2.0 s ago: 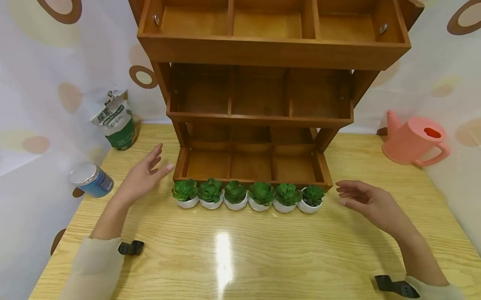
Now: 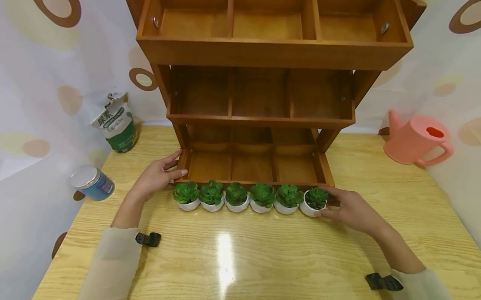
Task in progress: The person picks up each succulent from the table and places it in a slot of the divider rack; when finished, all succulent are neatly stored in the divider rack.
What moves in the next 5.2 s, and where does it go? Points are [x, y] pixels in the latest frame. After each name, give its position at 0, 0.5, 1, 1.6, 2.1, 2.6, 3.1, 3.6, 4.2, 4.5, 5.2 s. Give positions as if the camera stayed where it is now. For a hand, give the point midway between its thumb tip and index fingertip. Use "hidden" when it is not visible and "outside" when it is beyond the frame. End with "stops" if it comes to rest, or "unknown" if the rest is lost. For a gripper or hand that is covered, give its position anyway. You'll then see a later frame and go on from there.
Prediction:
small spiky succulent in white pot: [314, 202] [321, 195] [324, 180] [317, 167] [308, 165] [300, 165] [295, 165] stops
right hand: [318, 197] [326, 194] [330, 181] [323, 168] [311, 165] [304, 165] [300, 164] [300, 163] [311, 157] [315, 163] [313, 184]

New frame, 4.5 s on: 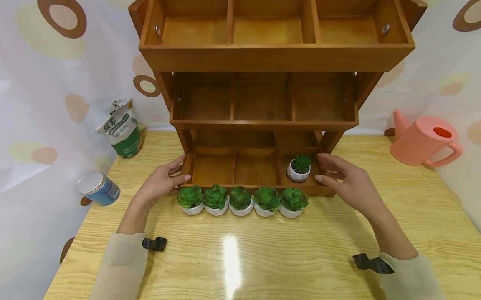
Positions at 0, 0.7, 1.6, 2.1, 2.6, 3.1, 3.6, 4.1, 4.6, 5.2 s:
green rosette succulent in white pot: [292, 203] [292, 203] [292, 203] [292, 203] [292, 204] [295, 202] [301, 190] [291, 173] [276, 168] [263, 166]
right hand: [319, 165] [316, 186] [305, 198] [302, 200] [297, 202] [301, 201] [307, 190] [299, 174] [283, 168] [272, 164]

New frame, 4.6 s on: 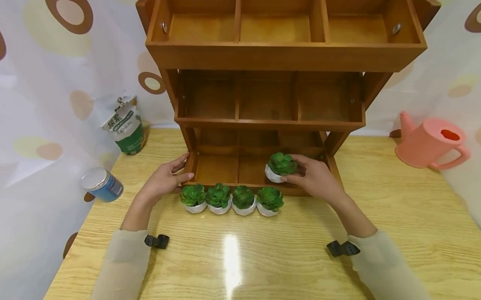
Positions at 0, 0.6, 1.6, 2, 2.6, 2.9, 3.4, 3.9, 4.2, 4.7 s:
green rosette succulent in white pot: [280, 167] [267, 166] [260, 167] stops
right hand: [287, 168] [276, 164] [269, 165] [271, 162] [289, 177] [288, 189] [284, 195] [283, 198] [281, 200] [274, 205]

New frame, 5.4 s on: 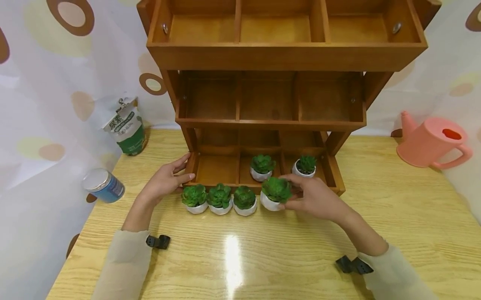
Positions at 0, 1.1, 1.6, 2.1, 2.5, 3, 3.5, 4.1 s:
green rosette succulent in white pot: [275, 193] [244, 166] [233, 160] [229, 158] [221, 161] [214, 164] stops
right hand: [281, 192] [252, 166] [241, 160] [238, 157] [230, 159] [222, 162] stops

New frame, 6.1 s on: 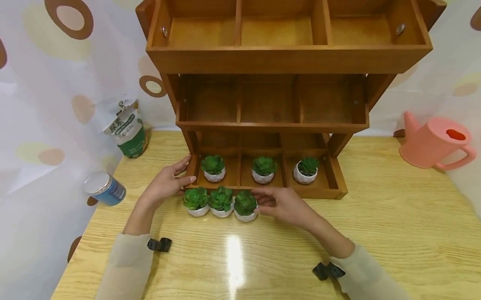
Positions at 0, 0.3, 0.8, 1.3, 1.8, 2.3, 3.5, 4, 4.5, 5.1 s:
dark green succulent in white pot: [246, 206] [245, 206] [248, 209] [268, 181] [296, 149] [331, 115] [332, 103] [331, 107] stops
right hand: [257, 199] [254, 203] [254, 205] [276, 180] [303, 151] [338, 118] [337, 102] [337, 103] [336, 117] [253, 176]

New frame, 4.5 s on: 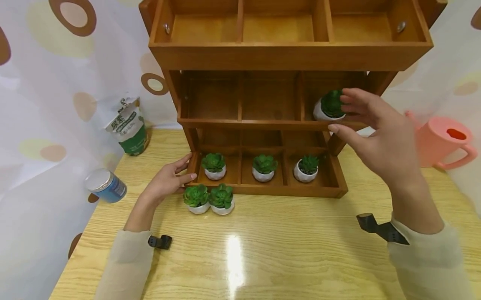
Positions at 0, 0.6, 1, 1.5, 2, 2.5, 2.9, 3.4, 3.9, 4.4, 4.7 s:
leafy green succulent in white pot: [222, 199] [222, 199] [222, 199] [222, 199] [222, 201] [221, 205] [221, 205] [222, 205] [234, 181] [252, 150] [260, 127]
right hand: [337, 114] [254, 173] [237, 193] [235, 194] [235, 194] [232, 201] [228, 201] [231, 200] [244, 179] [261, 151] [269, 129]

